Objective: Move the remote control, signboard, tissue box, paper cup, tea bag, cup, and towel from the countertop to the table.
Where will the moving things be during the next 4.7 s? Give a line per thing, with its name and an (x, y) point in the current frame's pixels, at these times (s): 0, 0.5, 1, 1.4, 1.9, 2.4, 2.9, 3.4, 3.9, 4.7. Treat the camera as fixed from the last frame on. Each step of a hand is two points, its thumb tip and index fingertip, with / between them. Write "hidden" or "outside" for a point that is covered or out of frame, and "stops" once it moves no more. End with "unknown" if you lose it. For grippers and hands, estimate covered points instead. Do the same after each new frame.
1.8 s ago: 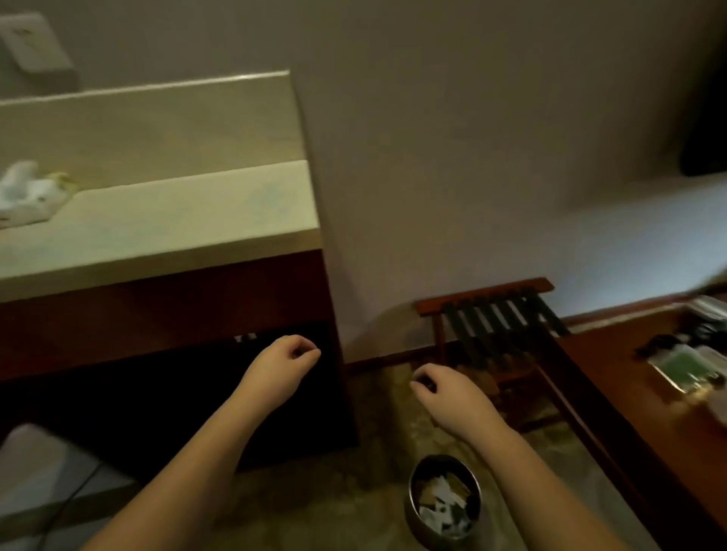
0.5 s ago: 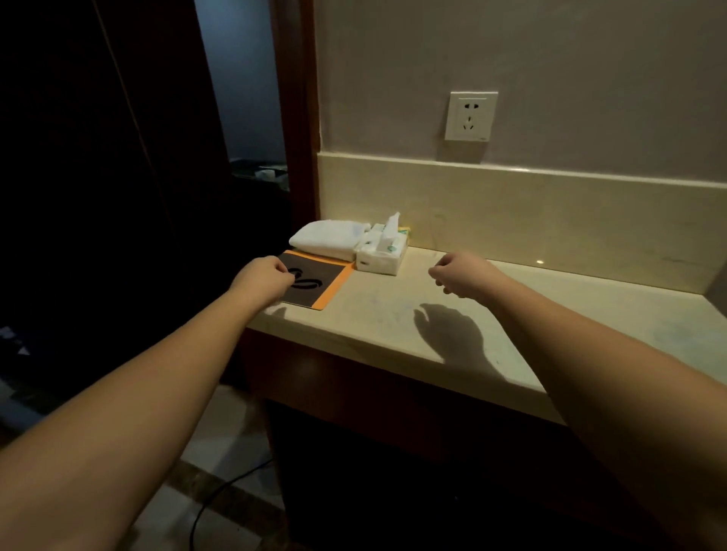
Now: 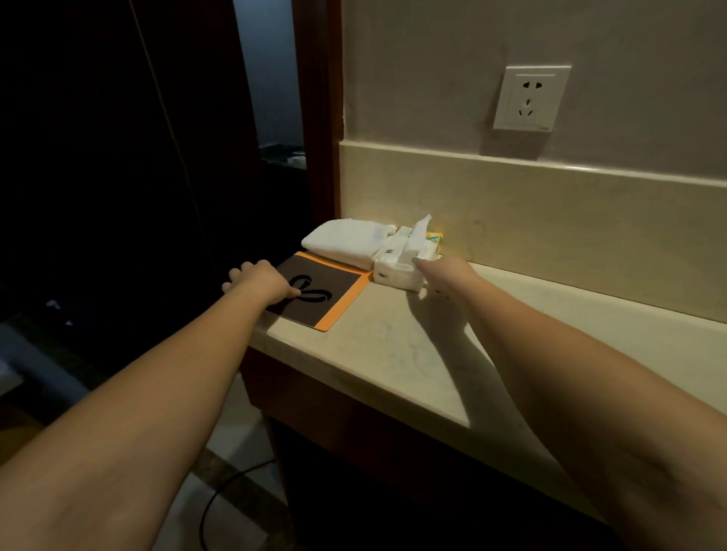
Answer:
gray and orange booklet with bow design: (317, 291) (312, 291) (301, 291) (313, 293) (488, 496) outside hidden hidden hidden hidden
white soft tissue pack: (406, 259) (409, 259) (423, 257) (477, 272) outside hidden hidden hidden hidden hidden
left hand: (298, 291)/(259, 268) (298, 292)/(247, 266) (274, 289)/(261, 285) (273, 299)/(263, 283) (418, 488)/(416, 461) outside unknown
right hand: (418, 259)/(429, 268) (419, 263)/(420, 267) (428, 259)/(430, 269) (495, 282)/(491, 288) outside unknown

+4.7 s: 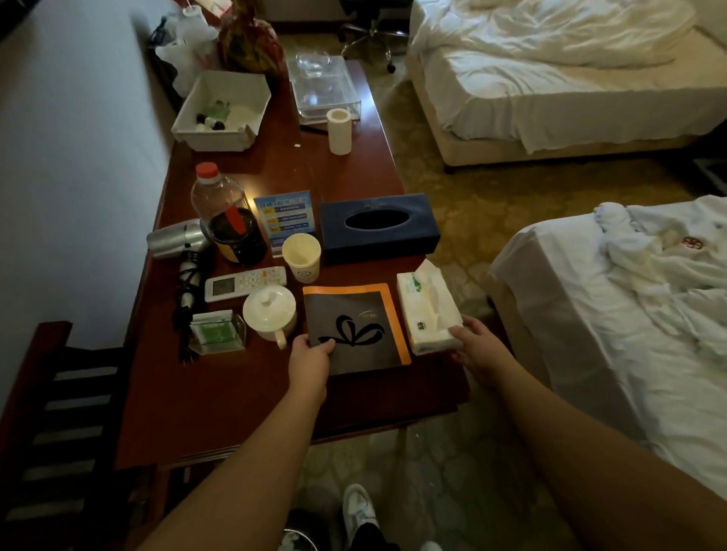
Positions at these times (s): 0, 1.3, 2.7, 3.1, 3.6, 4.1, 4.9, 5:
left hand: (331, 340)/(322, 335) (335, 369)/(319, 367) unknown
right hand: (449, 329)/(453, 317) (465, 350)/(462, 348) unknown

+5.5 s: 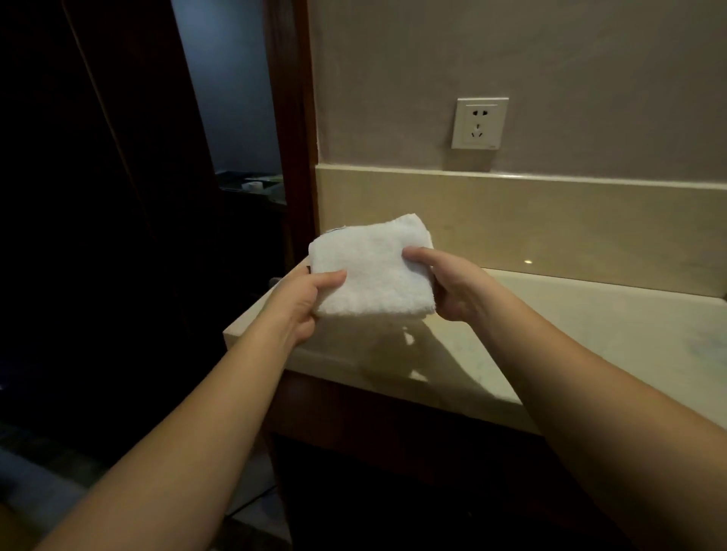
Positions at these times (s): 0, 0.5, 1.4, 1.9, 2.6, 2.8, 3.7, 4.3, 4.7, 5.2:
folded white towel: (373, 269) (562, 446) hidden hidden hidden hidden hidden hidden hidden hidden
left hand: (349, 276)/(343, 263) (507, 438)/(471, 397) unknown
right hand: (397, 254)/(397, 264) (637, 459)/(604, 415) unknown

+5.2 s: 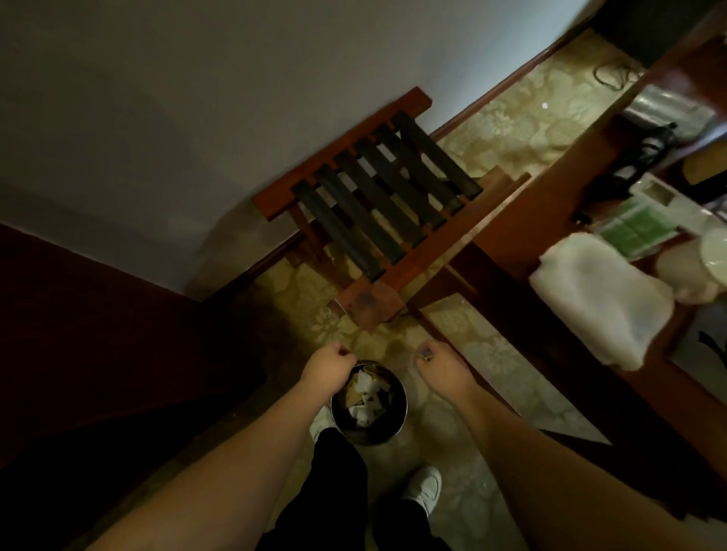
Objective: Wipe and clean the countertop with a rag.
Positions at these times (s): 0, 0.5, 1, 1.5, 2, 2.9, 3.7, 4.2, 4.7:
small brown rag: (371, 303) (364, 301) (346, 340) outside hidden hidden hidden hidden hidden
left hand: (353, 354)/(352, 355) (356, 316)/(354, 310) (347, 327)/(358, 329) (363, 538)/outside unknown
right hand: (417, 355)/(417, 349) (376, 302)/(391, 298) (364, 340)/(360, 327) (418, 535)/(427, 522) unknown

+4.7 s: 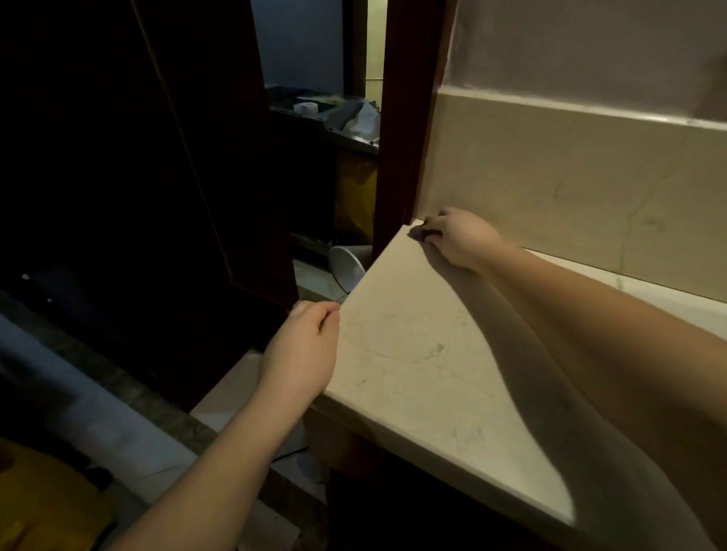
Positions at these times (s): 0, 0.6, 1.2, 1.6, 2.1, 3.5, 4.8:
small brown rag: (424, 232) (419, 230) (394, 264) (378, 265) (356, 334) (369, 345) (392, 352)
left hand: (332, 303)/(335, 295) (332, 306)/(339, 298) (327, 304)/(338, 299) (326, 306)/(336, 303) (303, 333)/(319, 323) (336, 316)/(337, 315) (337, 315)/(335, 308)
right hand: (425, 235)/(415, 231) (419, 234)/(411, 230) (401, 268)/(388, 261) (386, 267)/(369, 260) (363, 344)/(345, 334) (375, 352)/(359, 342) (397, 359)/(386, 351)

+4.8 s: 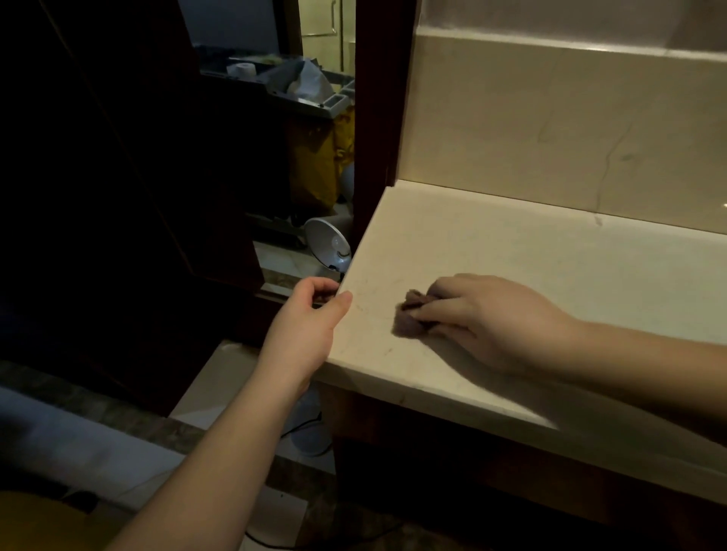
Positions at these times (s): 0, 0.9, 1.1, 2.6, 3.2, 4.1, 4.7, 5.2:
small brown rag: (413, 316) (436, 237) (425, 196) (448, 234) (450, 270) (444, 316) (452, 293) (437, 328)
left hand: (345, 287)/(340, 281) (364, 278)/(354, 257) (365, 277)/(355, 258) (366, 277)/(354, 260) (366, 277)/(352, 260) (364, 277)/(343, 267) stops
right hand: (423, 322)/(405, 316) (442, 241)/(427, 236) (426, 199)/(417, 200) (457, 234)/(442, 228) (460, 271)/(440, 263) (456, 318)/(429, 305) (460, 293)/(438, 285) (447, 332)/(426, 319)

